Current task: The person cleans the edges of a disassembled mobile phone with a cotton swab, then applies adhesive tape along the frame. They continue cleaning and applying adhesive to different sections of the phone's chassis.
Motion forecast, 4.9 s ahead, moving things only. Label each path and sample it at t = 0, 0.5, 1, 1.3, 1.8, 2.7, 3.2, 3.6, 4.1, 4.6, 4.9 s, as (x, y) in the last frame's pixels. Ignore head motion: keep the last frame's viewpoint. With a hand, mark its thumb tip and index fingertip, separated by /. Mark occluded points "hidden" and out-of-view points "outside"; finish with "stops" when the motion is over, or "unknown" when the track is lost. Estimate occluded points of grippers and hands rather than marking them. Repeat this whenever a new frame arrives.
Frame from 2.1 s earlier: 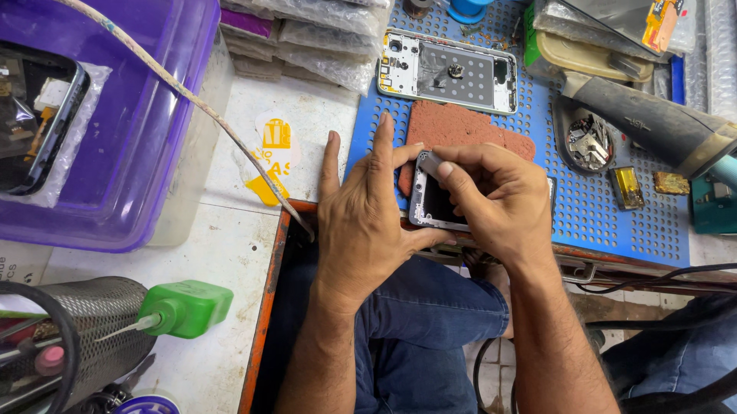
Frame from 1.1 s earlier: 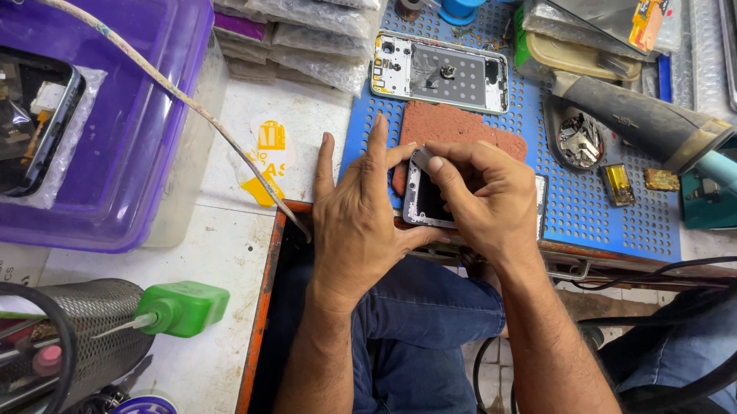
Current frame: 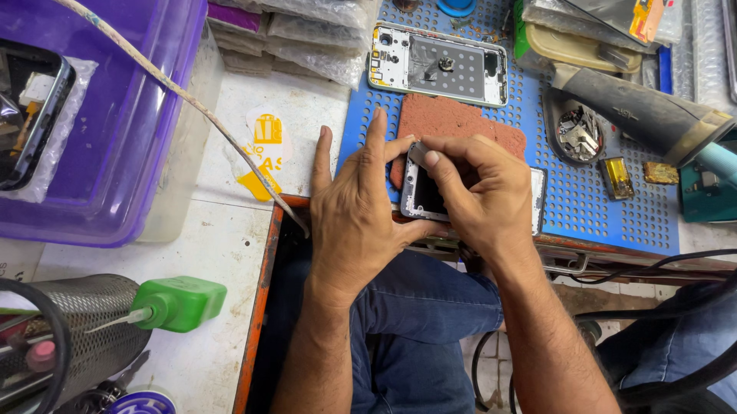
small metal blade: (419, 154) (419, 160) (416, 166) (416, 167) (468, 138) (411, 158) (413, 154) (412, 153) (425, 159) (462, 161) (455, 157)
left hand: (451, 232)/(375, 109) (452, 232)/(376, 109) (452, 233)/(377, 111) (449, 233)/(375, 111) (447, 238)/(389, 116) (446, 223)/(383, 108) (446, 219)/(385, 106) (443, 224)/(389, 109) (445, 224)/(396, 113) stops
right hand: (432, 159)/(431, 144) (428, 165)/(425, 149) (431, 167)/(426, 152) (431, 170)/(426, 155) (474, 152)/(482, 112) (427, 169)/(426, 161) (433, 169)/(428, 156) (433, 169)/(427, 156) (436, 168)/(432, 157) (469, 174)/(469, 163) (464, 163)/(469, 153)

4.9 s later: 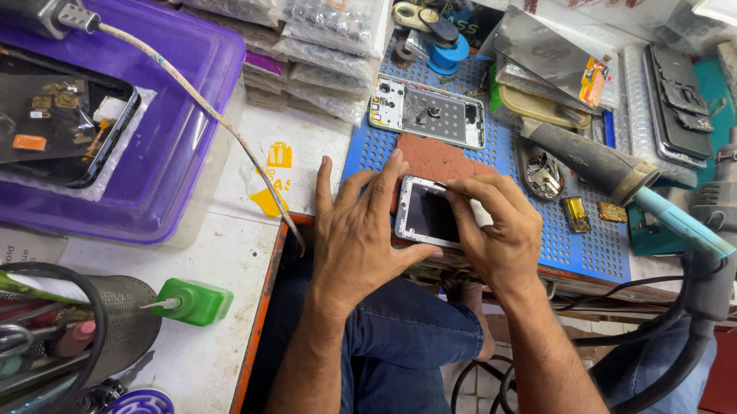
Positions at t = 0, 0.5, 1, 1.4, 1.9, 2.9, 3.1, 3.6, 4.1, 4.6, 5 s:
phone chassis with black panel: (458, 216) (443, 211) (443, 213) (445, 211) (447, 212) (519, 244) (554, 285) (451, 265) (482, 237) stops
small metal blade: (442, 185) (429, 179) (430, 178) (416, 178) (424, 180) (564, 273) stops
green and white toothbrush: (28, 285) (28, 285) (28, 285) (28, 285) (28, 285) (28, 285) (28, 285) outside (496, 273) (504, 233) (513, 225)
left hand: (435, 253)/(393, 149) (439, 256)/(383, 149) (439, 255)/(381, 150) (439, 257)/(382, 151) (438, 256)/(382, 151) (488, 263)/(450, 162) (485, 259)/(468, 203) (440, 269)/(405, 185) (458, 269)/(404, 166) stops
right hand: (449, 193)/(454, 184) (441, 182)/(441, 176) (441, 179)/(444, 180) (431, 182)/(431, 177) (438, 185)/(434, 180) (451, 317)/(455, 289) (273, 329)/(250, 294) (190, 282)/(159, 211) (503, 302)/(488, 272) (497, 237)/(485, 213) (502, 235)/(493, 208)

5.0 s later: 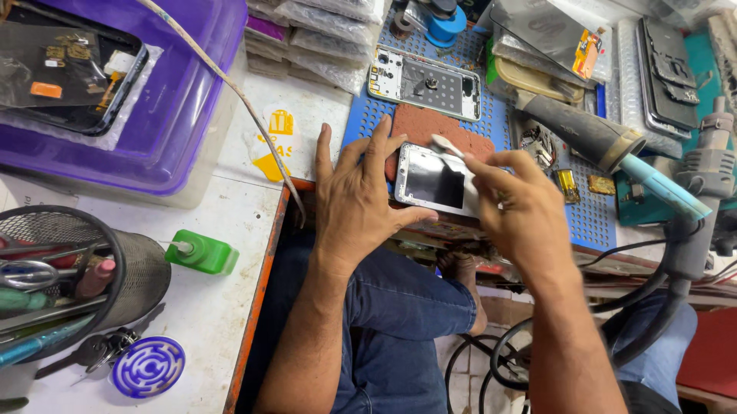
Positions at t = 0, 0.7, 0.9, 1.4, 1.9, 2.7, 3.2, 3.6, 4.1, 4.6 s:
phone chassis with black panel: (455, 184) (456, 181) (454, 183) (456, 184) (455, 182) (457, 189) (456, 187) (454, 190) (491, 193) (508, 199)
green and white toothbrush: (484, 175) (488, 177) (474, 197) (529, 214) (526, 221) (476, 256) (466, 266) (520, 240) (542, 228) (556, 239)
left hand: (433, 219)/(384, 116) (432, 216)/(386, 116) (432, 218)/(393, 119) (433, 219)/(396, 121) (430, 218)/(396, 119) (431, 220)/(394, 123) (429, 221)/(391, 119) (435, 221)/(407, 113) (450, 215)/(458, 162) (453, 222)/(462, 213)
right hand: (473, 185)/(464, 158) (492, 200)/(487, 174) (479, 201)/(475, 176) (532, 221)/(529, 201) (522, 214)/(523, 191) (474, 262)/(479, 231) (462, 261)/(462, 232) (498, 238)/(531, 199) (491, 232)/(542, 156) (504, 248)/(562, 170)

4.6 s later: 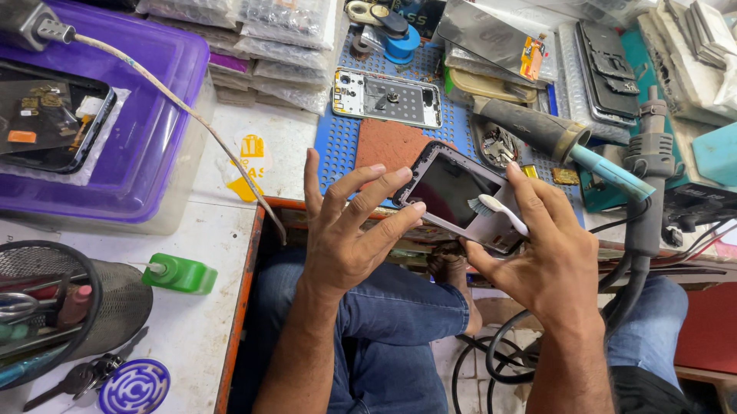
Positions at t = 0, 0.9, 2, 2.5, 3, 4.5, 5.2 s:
phone chassis with black panel: (466, 198) (457, 192) (418, 223) (418, 214) (404, 218) (406, 228) (405, 228)
small metal blade: hidden hidden hidden hidden hidden (383, 163) (381, 201)
green and white toothbrush: (525, 232) (505, 237) (504, 198) (50, 292) stops
left hand: (418, 224)/(423, 215) (359, 210)/(379, 180) (385, 192)/(450, 217) (369, 207)/(424, 223) (365, 196)/(436, 210) (373, 209)/(424, 213) (372, 207)/(415, 206)
right hand: (471, 245)/(510, 165) (432, 243)/(491, 188) (500, 177)/(488, 127) outside (488, 243)/(488, 211) (393, 169)/(396, 158) (393, 208)/(390, 197)

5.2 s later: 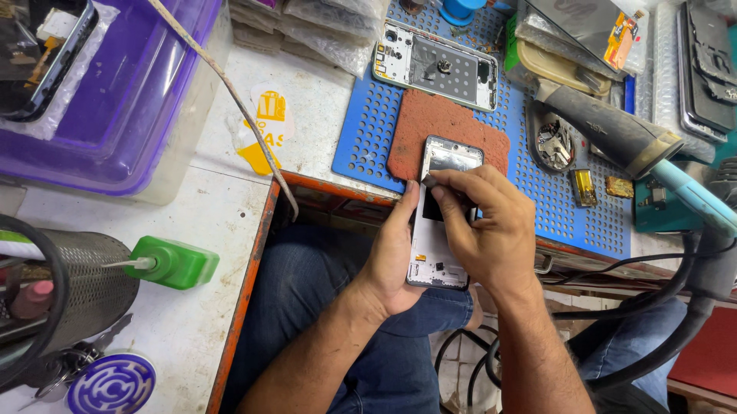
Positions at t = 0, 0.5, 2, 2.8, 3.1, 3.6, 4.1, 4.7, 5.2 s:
small metal blade: (430, 181) (428, 169) (437, 167) (433, 177) (434, 161) (433, 161) (433, 163) (437, 174) (431, 178)
left hand: (410, 185)/(460, 191) (409, 181)/(461, 185) (415, 178)/(475, 200) (412, 179)/(465, 190) (411, 181)/(462, 185) (408, 182)/(462, 186) (410, 182)/(462, 189) (411, 190)/(463, 214) (409, 191)/(466, 209)
right hand: (439, 191)/(439, 177) (435, 170)/(436, 159) (449, 170)/(448, 156) (443, 171)/(444, 159) (442, 163)/(445, 152) (445, 167)/(448, 154) (433, 169)/(437, 158) (446, 182)/(447, 164) (441, 187)/(442, 173)

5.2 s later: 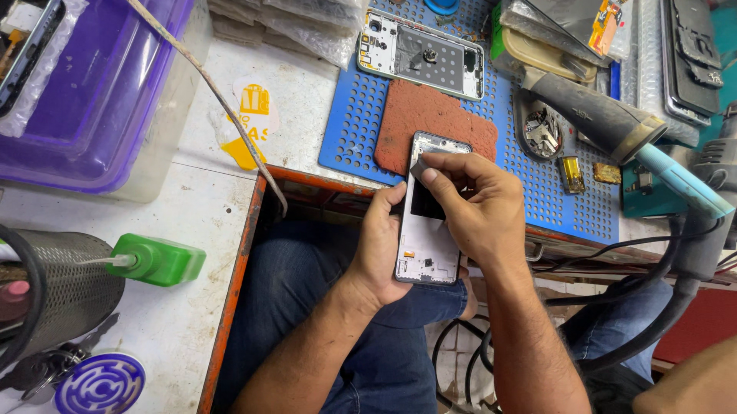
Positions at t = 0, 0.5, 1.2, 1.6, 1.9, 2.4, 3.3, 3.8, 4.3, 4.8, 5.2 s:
phone chassis with black panel: (433, 208) (434, 209) (431, 208) (431, 206) (432, 205) (433, 204) (433, 213) (429, 216) (426, 218) (442, 212) (446, 221)
small metal blade: (419, 170) (418, 188) (416, 180) (413, 188) (411, 207) (415, 188) (540, 195) (509, 215) (509, 215) (509, 215) hidden
green and white toothbrush: (9, 250) (9, 250) (9, 250) (9, 250) (9, 250) (9, 250) (9, 250) (9, 250) outside (494, 266) (518, 231)
left hand: (398, 184)/(455, 200) (398, 186)/(450, 205) (400, 178)/(444, 200) (397, 179)/(445, 195) (397, 183)/(444, 195) (398, 177)/(448, 187) (400, 186)/(465, 205) (410, 186)/(450, 193) (393, 185)/(447, 204) (402, 177)/(480, 199) (404, 186)/(486, 214)
right hand: (429, 179)/(430, 164) (427, 187)/(426, 174) (425, 191)/(424, 180) (423, 198)/(421, 186) (422, 212)/(419, 202) (425, 194)/(425, 181) (538, 201)/(549, 196) (177, 294)/(155, 234) outside (501, 285)/(471, 262) (536, 221)/(503, 207)

